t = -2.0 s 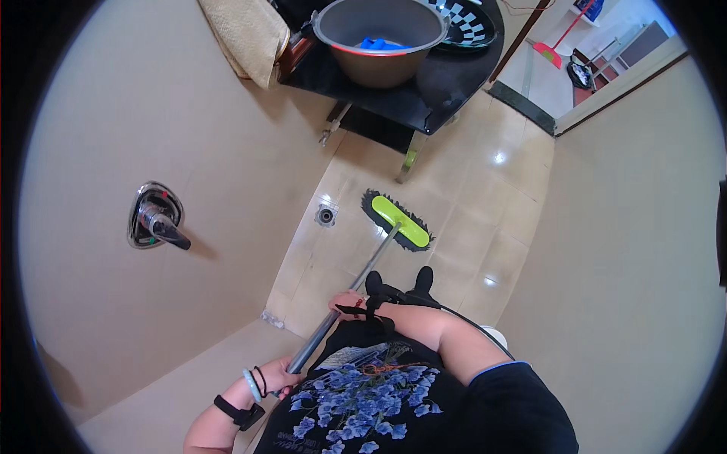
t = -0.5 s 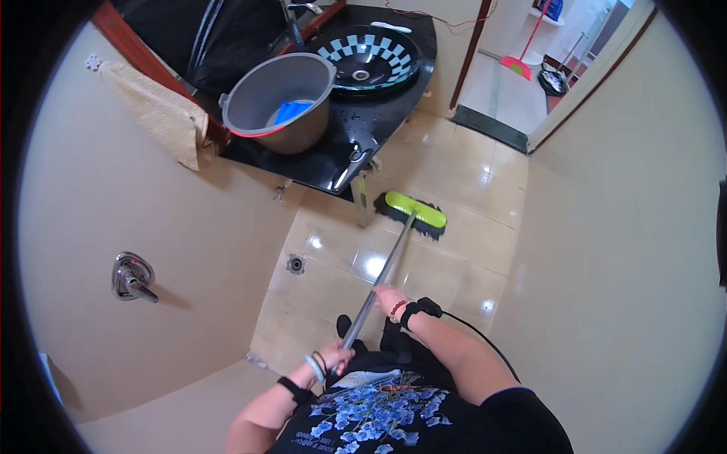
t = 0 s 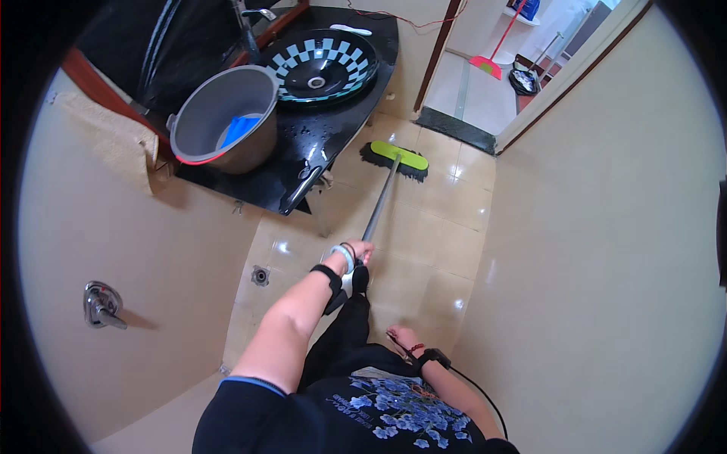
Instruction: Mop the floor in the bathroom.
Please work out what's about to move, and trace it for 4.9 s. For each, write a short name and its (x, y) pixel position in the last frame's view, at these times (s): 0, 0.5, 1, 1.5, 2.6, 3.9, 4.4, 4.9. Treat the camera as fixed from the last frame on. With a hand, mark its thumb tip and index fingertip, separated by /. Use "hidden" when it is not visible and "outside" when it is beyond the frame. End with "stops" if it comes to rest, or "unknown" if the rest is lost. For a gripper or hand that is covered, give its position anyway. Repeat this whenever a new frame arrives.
mop with green head and metal pole: (385, 193) (392, 160) (370, 215) (403, 174) (435, 186) (474, 178) (478, 171) (476, 177)
left hand: (374, 249)/(369, 253) (375, 235)/(372, 236) (316, 340)/(313, 340) (375, 271)/(370, 274) (405, 290)/(399, 291) (457, 249)/(455, 253) (580, 205)/(579, 204) (609, 222)/(607, 234)
right hand: (386, 336)/(388, 331) (394, 297)/(396, 294) (373, 288)/(371, 287) (410, 264)/(413, 261) (428, 262)/(429, 260) (452, 231)/(448, 227) (463, 228)/(460, 224) (459, 234)/(456, 229)

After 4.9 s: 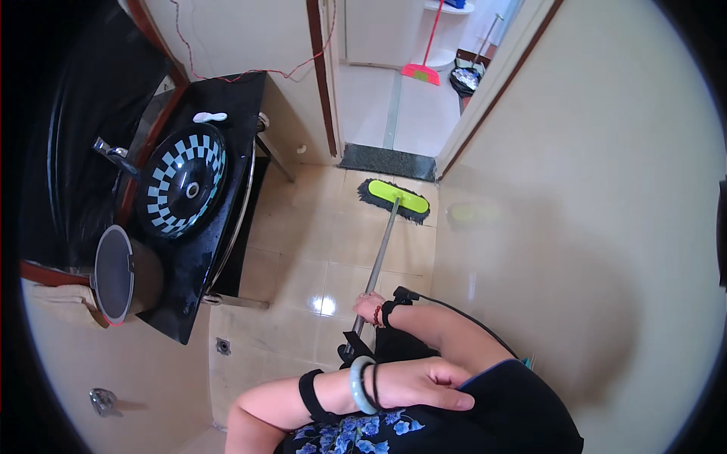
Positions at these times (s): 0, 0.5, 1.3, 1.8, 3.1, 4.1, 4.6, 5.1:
mop with green head and metal pole: (383, 244) (384, 241) (383, 250) (387, 251) (391, 245) (361, 314) (373, 308) (404, 231)
left hand: (465, 413)/(466, 418) outside outside/(498, 453) outside/(512, 444) outside/(504, 427) (311, 434)/(305, 425) (327, 416)/(324, 415) (403, 319)/(398, 321)
right hand: (366, 317)/(362, 312) (358, 309)/(357, 307) (361, 323)/(358, 319) (360, 323)/(358, 320) (364, 326)/(361, 323) (310, 399)/(315, 396) (325, 387)/(331, 385) (395, 298)/(396, 299)

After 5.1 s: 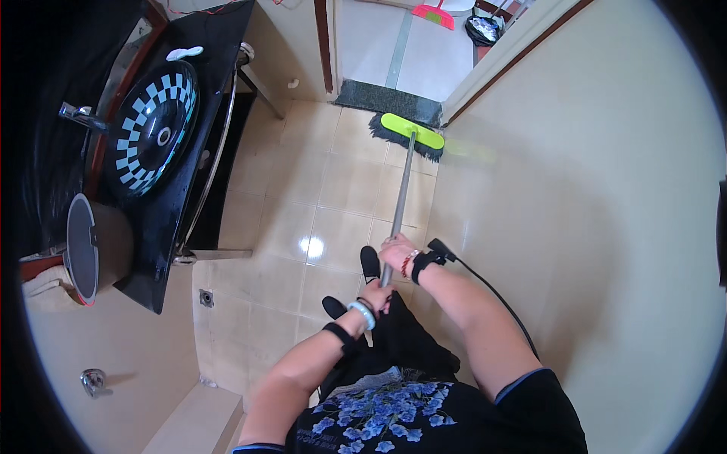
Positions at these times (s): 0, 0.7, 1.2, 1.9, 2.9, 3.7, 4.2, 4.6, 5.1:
mop with green head and metal pole: (404, 185) (379, 206) (318, 277) (342, 203) (321, 236) (292, 306) (279, 252) (280, 169) (269, 172)
left hand: (394, 287)/(389, 288) (345, 331)/(339, 334) (300, 413)/(301, 413) (339, 308)/(332, 318) (327, 364)/(325, 371) (319, 421)/(321, 418) (295, 362)/(293, 368) (291, 254)/(287, 263) (269, 264)/(264, 274)
right hand: (388, 260)/(388, 261) (342, 297)/(340, 294) (306, 372)/(303, 372) (336, 273)/(329, 271) (334, 303)/(325, 299) (317, 367)/(308, 365) (299, 309)/(293, 305) (299, 223)/(287, 209) (288, 220)/(276, 209)

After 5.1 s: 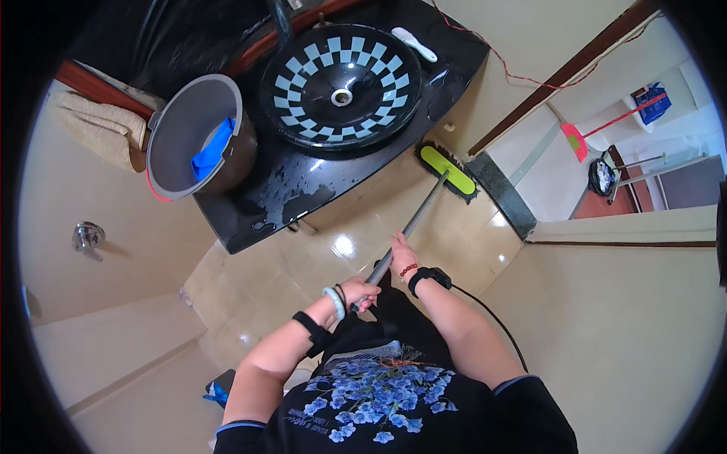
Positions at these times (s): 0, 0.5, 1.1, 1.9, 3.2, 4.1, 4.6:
mop with green head and metal pole: (418, 213) (337, 267) (320, 269) (366, 208) (386, 289) (441, 251) (410, 289)
left hand: (380, 291)/(371, 296) (297, 386)/(295, 387) (302, 381)/(303, 385) (360, 283)/(355, 288) (329, 395)/(325, 397) (396, 353)/(391, 358) (357, 427)/(349, 425)
right hand: (397, 254)/(393, 237) (318, 339)/(316, 329) (313, 327)/(309, 323) (368, 251)/(359, 233) (366, 320)/(363, 316) (422, 273)/(419, 274) (396, 299)/(396, 307)

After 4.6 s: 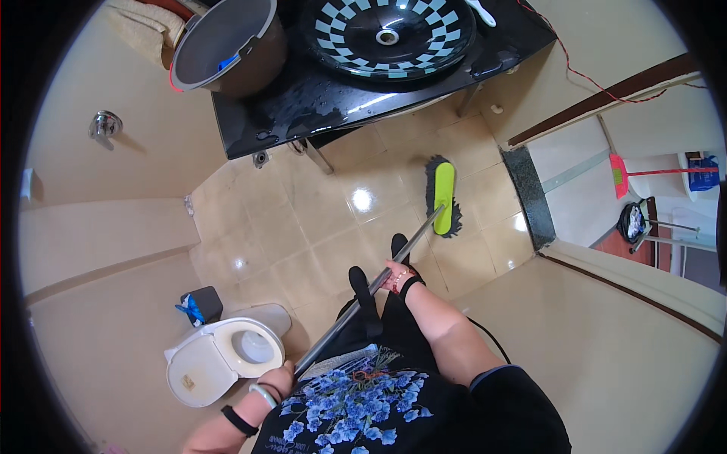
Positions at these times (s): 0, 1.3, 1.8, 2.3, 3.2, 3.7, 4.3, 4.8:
mop with green head and metal pole: (403, 252) (448, 240) (451, 247) (447, 207) (305, 159) (332, 144) (371, 140) (371, 151)
left hand: (295, 377)/(289, 372) (270, 345)/(264, 338) (257, 336)/(253, 331) (266, 339)/(258, 334) (219, 365)/(213, 363) (226, 349)/(221, 348) (252, 404)/(250, 408) (257, 408)/(253, 410)
right hand: (387, 259)/(385, 268) (343, 305)/(347, 301) (337, 310)/(339, 304) (318, 302)/(319, 296) (250, 238)/(251, 240) (300, 50)/(298, 65) outside outside

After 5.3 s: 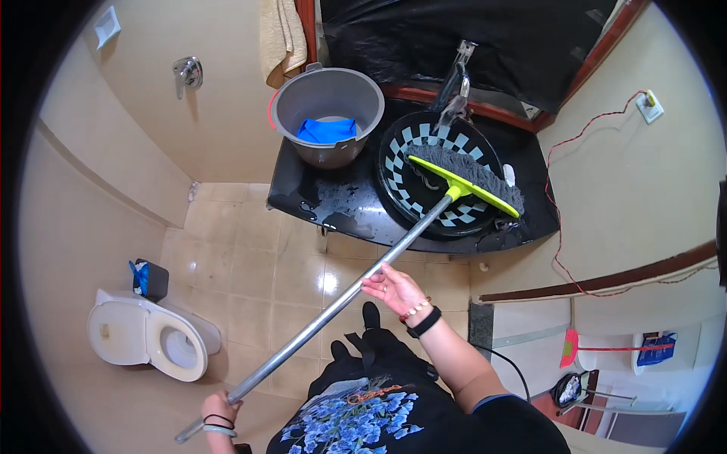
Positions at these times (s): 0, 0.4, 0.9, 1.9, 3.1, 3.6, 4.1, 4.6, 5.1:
mop with green head and metal pole: (381, 264) (393, 267) (413, 243) (417, 233) (383, 207) (376, 194) (373, 183) stops
left hand: (238, 403)/(226, 401) (275, 416)/(269, 415) (291, 394)/(285, 393) (300, 410)/(297, 407) (277, 422)/(273, 414) (273, 418)/(270, 414) (270, 420)/(267, 414) (270, 408)/(266, 404) (272, 414)/(266, 405)
right hand: (390, 262)/(378, 271) (374, 275)/(377, 280) (399, 247)/(400, 251) (406, 237)/(404, 242) (366, 214)/(365, 217) (358, 206)/(359, 209) (354, 197)/(355, 200) stops

